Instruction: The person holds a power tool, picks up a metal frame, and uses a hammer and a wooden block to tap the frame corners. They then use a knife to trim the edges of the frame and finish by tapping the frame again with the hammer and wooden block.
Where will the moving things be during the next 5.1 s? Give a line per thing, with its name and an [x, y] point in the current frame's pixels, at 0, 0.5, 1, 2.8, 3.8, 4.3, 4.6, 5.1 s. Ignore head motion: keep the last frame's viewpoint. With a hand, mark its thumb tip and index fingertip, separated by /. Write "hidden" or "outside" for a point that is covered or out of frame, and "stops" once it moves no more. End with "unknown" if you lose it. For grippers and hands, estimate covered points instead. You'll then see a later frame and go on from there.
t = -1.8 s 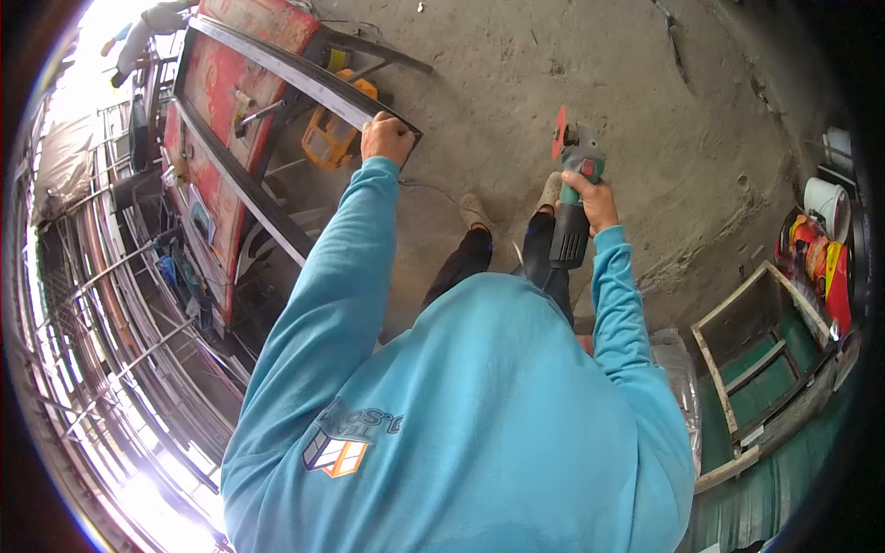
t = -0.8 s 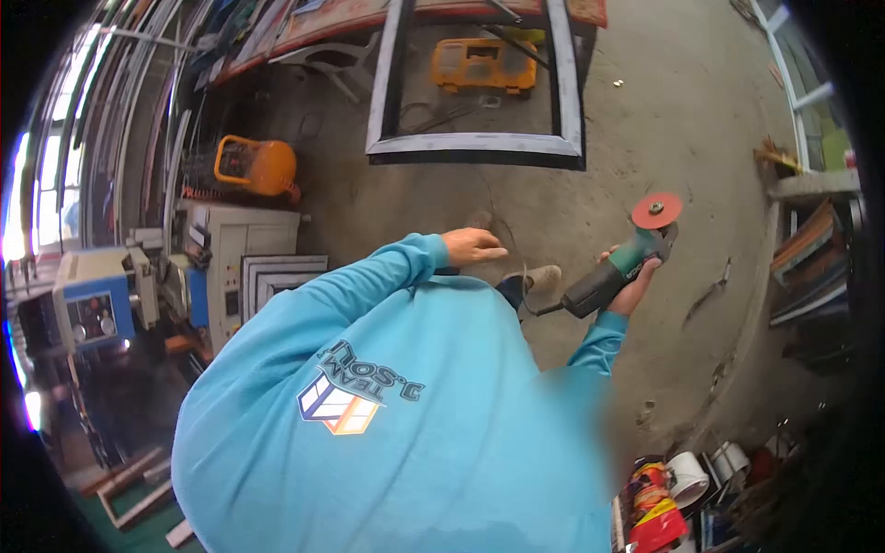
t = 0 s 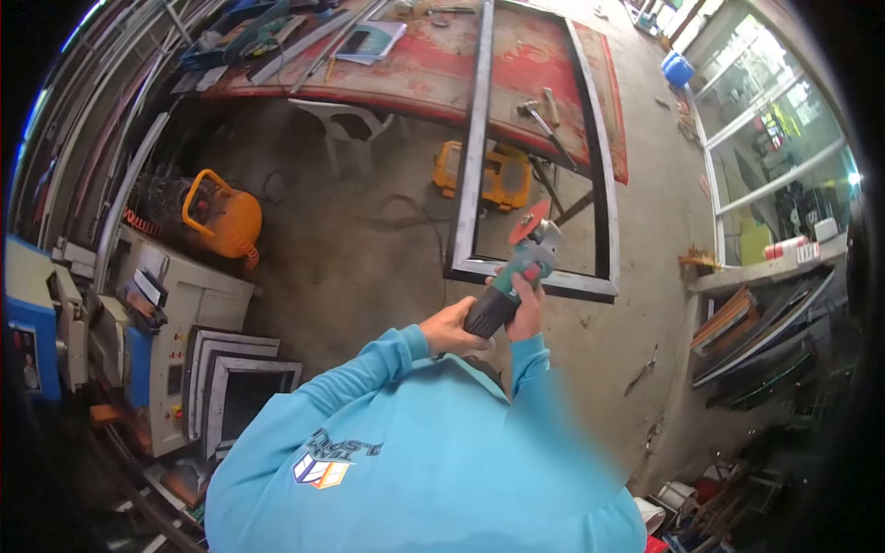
green angle grinder with red disc: [514, 276] [427, 153] [415, 79] [409, 62] stops
mallet with yellow tip and black grip: [546, 131] [546, 131] [546, 131] hidden [462, 269] [525, 368] [518, 400] [492, 408]
chisel with wooden handle: [550, 104] [550, 104] [550, 104] hidden [494, 257] [497, 322] [475, 325] [470, 313]
left hand: [487, 347]/[485, 313] [431, 211]/[427, 183] [408, 111]/[398, 96] unknown
right hand: [517, 275]/[516, 262] [423, 155]/[428, 150] [461, 159]/[477, 156] unknown

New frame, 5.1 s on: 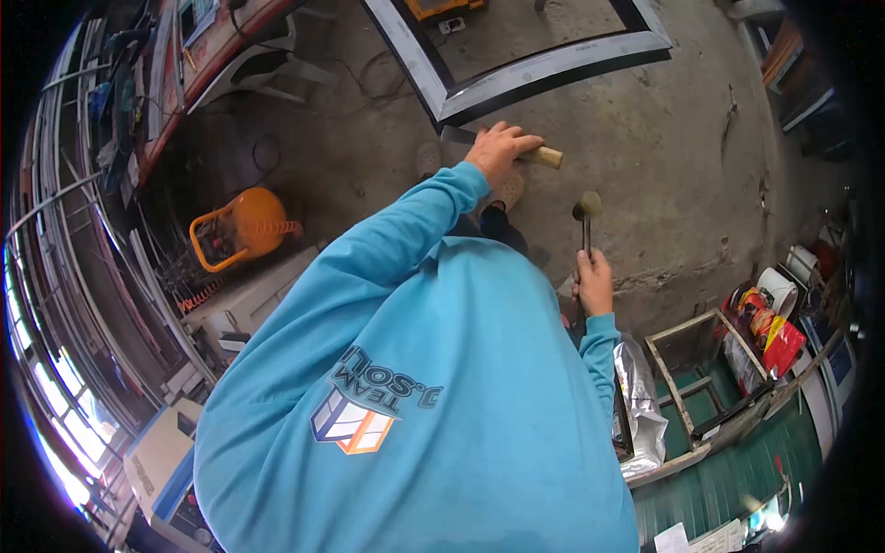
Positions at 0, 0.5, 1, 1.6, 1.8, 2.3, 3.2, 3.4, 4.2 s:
mallet with yellow tip and black grip: [586, 252] [579, 246] [565, 248] [552, 243] [581, 273] [555, 276] [540, 273] [538, 273] [518, 253]
chisel with wooden handle: [505, 147] [504, 152] [504, 150] [495, 153] [486, 150] [462, 164] [342, 104] [352, 105] [385, 106]
left hand: [515, 166]/[540, 144] [511, 175]/[537, 157] [509, 169]/[538, 152] [501, 169]/[529, 152] [496, 168]/[525, 152] [462, 186]/[494, 180] [344, 99]/[346, 80] [337, 93]/[345, 76] [406, 121]/[399, 108]
right hand: [582, 249]/[580, 262] [577, 244]/[573, 257] [565, 244]/[550, 244] [574, 241]/[558, 252] [584, 258]/[566, 272] [559, 261]/[550, 276] [535, 266]/[534, 285] [532, 269]/[530, 286] [505, 255]/[513, 273]

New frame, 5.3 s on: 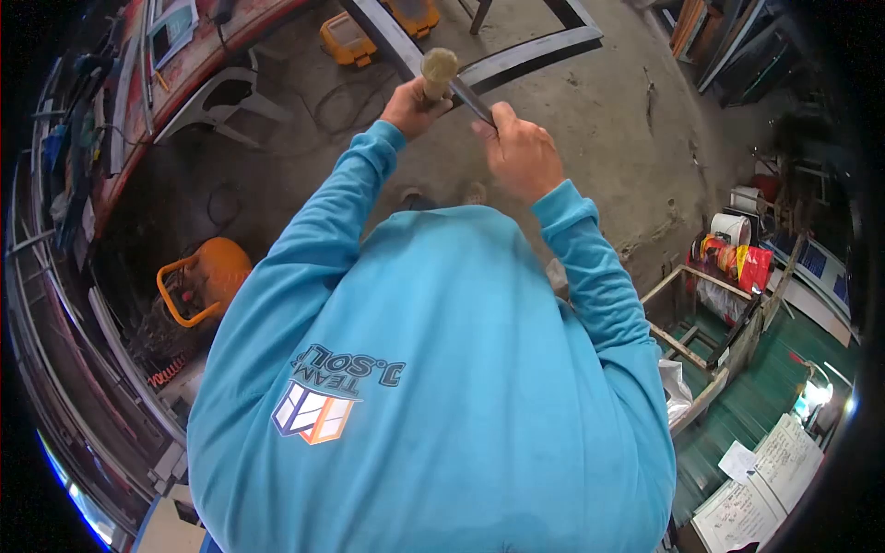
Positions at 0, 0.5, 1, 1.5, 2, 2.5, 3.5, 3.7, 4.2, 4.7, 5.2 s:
mallet with yellow tip and black grip: [477, 105] [490, 98] [547, 167] [564, 234] [581, 195] [490, 28] outside stops
chisel with wooden handle: [430, 94] [435, 89] [380, 94] [382, 161] [375, 212] [371, 231] [379, 81] [430, 78] [484, 46] [485, 90] [477, 114]
left hand: [448, 107]/[446, 94] [452, 102]/[450, 89] [405, 102]/[396, 89] [393, 173]/[390, 157] [385, 226]/[379, 212] [388, 234]/[379, 233] [400, 79]/[385, 53] [447, 74]/[421, 45] [408, 47]/[378, 39] [429, 57]/[379, 57] [429, 62]/[377, 50]
right hand: [478, 126]/[497, 127] [479, 121]/[500, 123] [544, 181]/[550, 185] [565, 244]/[569, 244] [582, 207]/[584, 198] [498, 41]/[490, 25] [432, 19]/[420, 32] [449, 49]/[432, 55] [519, 63]/[507, 62] [519, 102]/[495, 84] [503, 119]/[474, 104]

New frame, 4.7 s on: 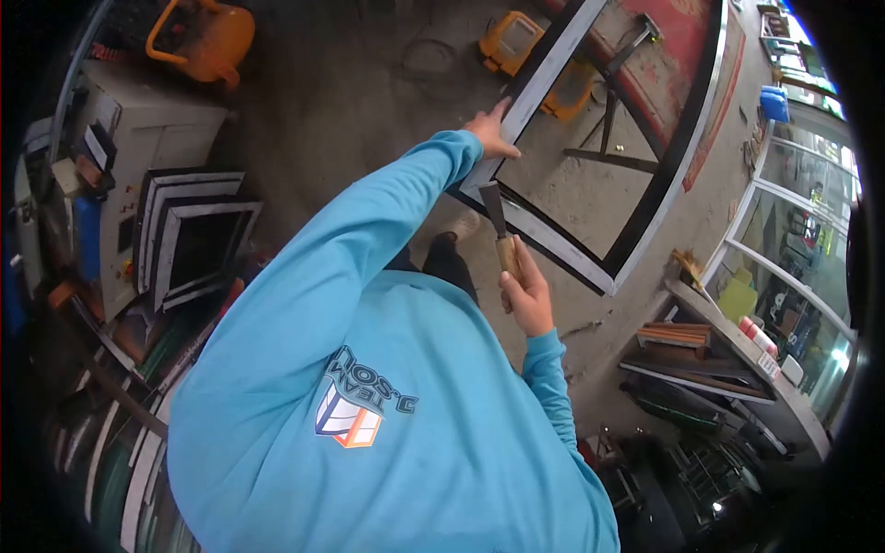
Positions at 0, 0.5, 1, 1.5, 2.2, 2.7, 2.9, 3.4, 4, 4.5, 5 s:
chisel with wooden handle: [503, 238] [476, 238] [475, 236] [469, 217] [462, 203] [460, 193] [464, 195] [460, 191] [455, 181] [445, 189] [454, 134]
left hand: [519, 156]/[500, 101] [513, 157]/[507, 96] [513, 156]/[507, 96] [516, 134]/[503, 86] [514, 122]/[505, 81] [509, 118]/[503, 75] [503, 114]/[499, 76] [507, 110]/[501, 74] [447, 189]/[436, 161] [484, 181]/[481, 169] [477, 178]/[468, 166]
right hand: [504, 279]/[515, 243] [483, 264]/[484, 232] [483, 262]/[479, 231] [476, 248]/[471, 214] [463, 238]/[465, 202] [459, 220]/[462, 186] [463, 225]/[468, 191] [458, 219]/[462, 186] [456, 210]/[464, 172] [428, 214]/[453, 177] [437, 154]/[456, 128]

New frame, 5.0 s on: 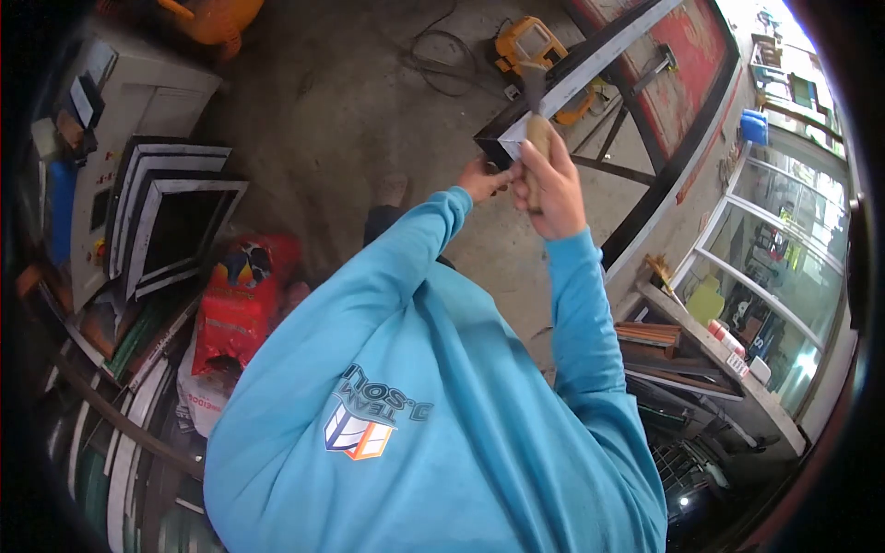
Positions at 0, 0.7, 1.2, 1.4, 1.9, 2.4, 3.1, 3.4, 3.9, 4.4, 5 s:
long black and white rectangular frame: [629, 118] [629, 118] [629, 118] [629, 118] [629, 118] [629, 118] [629, 118] [629, 118] [629, 118] [703, 125] [719, 168]
chisel with wooden handle: [536, 131] [505, 179] [504, 172] [500, 178] [500, 175] [490, 175] [536, 230] [549, 282] [552, 307] [584, 303] [600, 295]
left hand: [514, 174]/[500, 162] [476, 155]/[483, 141] [491, 155]/[486, 148] [494, 154]/[487, 148] [497, 149]/[489, 148] [445, 125]/[484, 145] [474, 126]/[469, 131] [466, 119]/[469, 131] [469, 129]/[463, 130] [489, 139]/[486, 155] [512, 154]/[501, 166]
right hand: [526, 148]/[531, 125] [507, 207]/[510, 174] [505, 197]/[507, 166] [499, 194]/[505, 162] [497, 186]/[505, 162] [486, 165]/[484, 153] [525, 262]/[549, 224] [536, 304]/[559, 279] [540, 327]/[561, 307] [573, 319]/[591, 305] [589, 297]/[589, 301]

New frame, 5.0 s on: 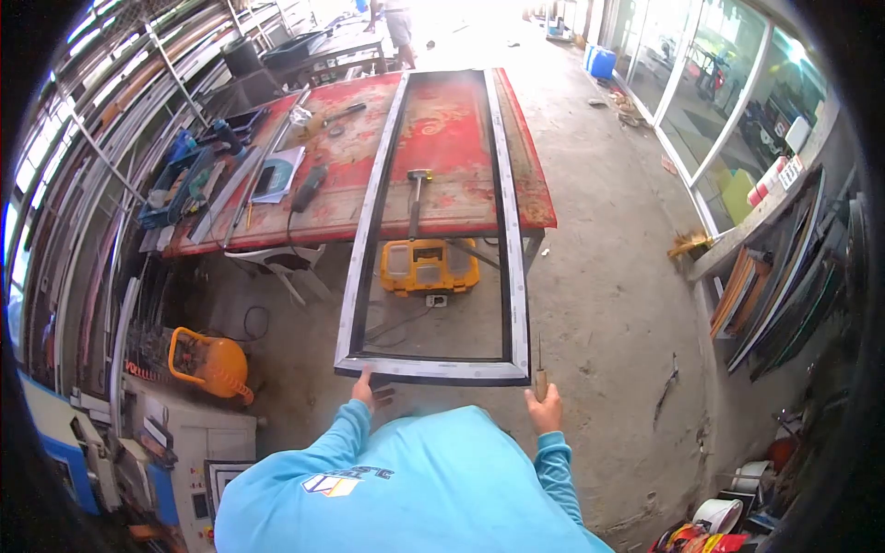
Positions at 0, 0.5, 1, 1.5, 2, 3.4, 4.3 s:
long black and white rectangular frame: [440, 205] [437, 197] [429, 192] [430, 175] [435, 162] [461, 156] [461, 155]
chisel with wooden handle: [541, 377] [513, 332] [515, 326] [519, 278] [518, 247] hidden hidden
left hand: [366, 364]/[384, 374] [363, 365]/[384, 370] [365, 367]/[385, 372] [380, 327]/[400, 335] [389, 292]/[403, 304] [413, 289]/[420, 299] [417, 285]/[420, 302]
right hand: [525, 391]/[539, 390] [503, 352]/[523, 338] [510, 347]/[526, 331] [518, 299]/[527, 288] [518, 263]/[528, 244] unknown

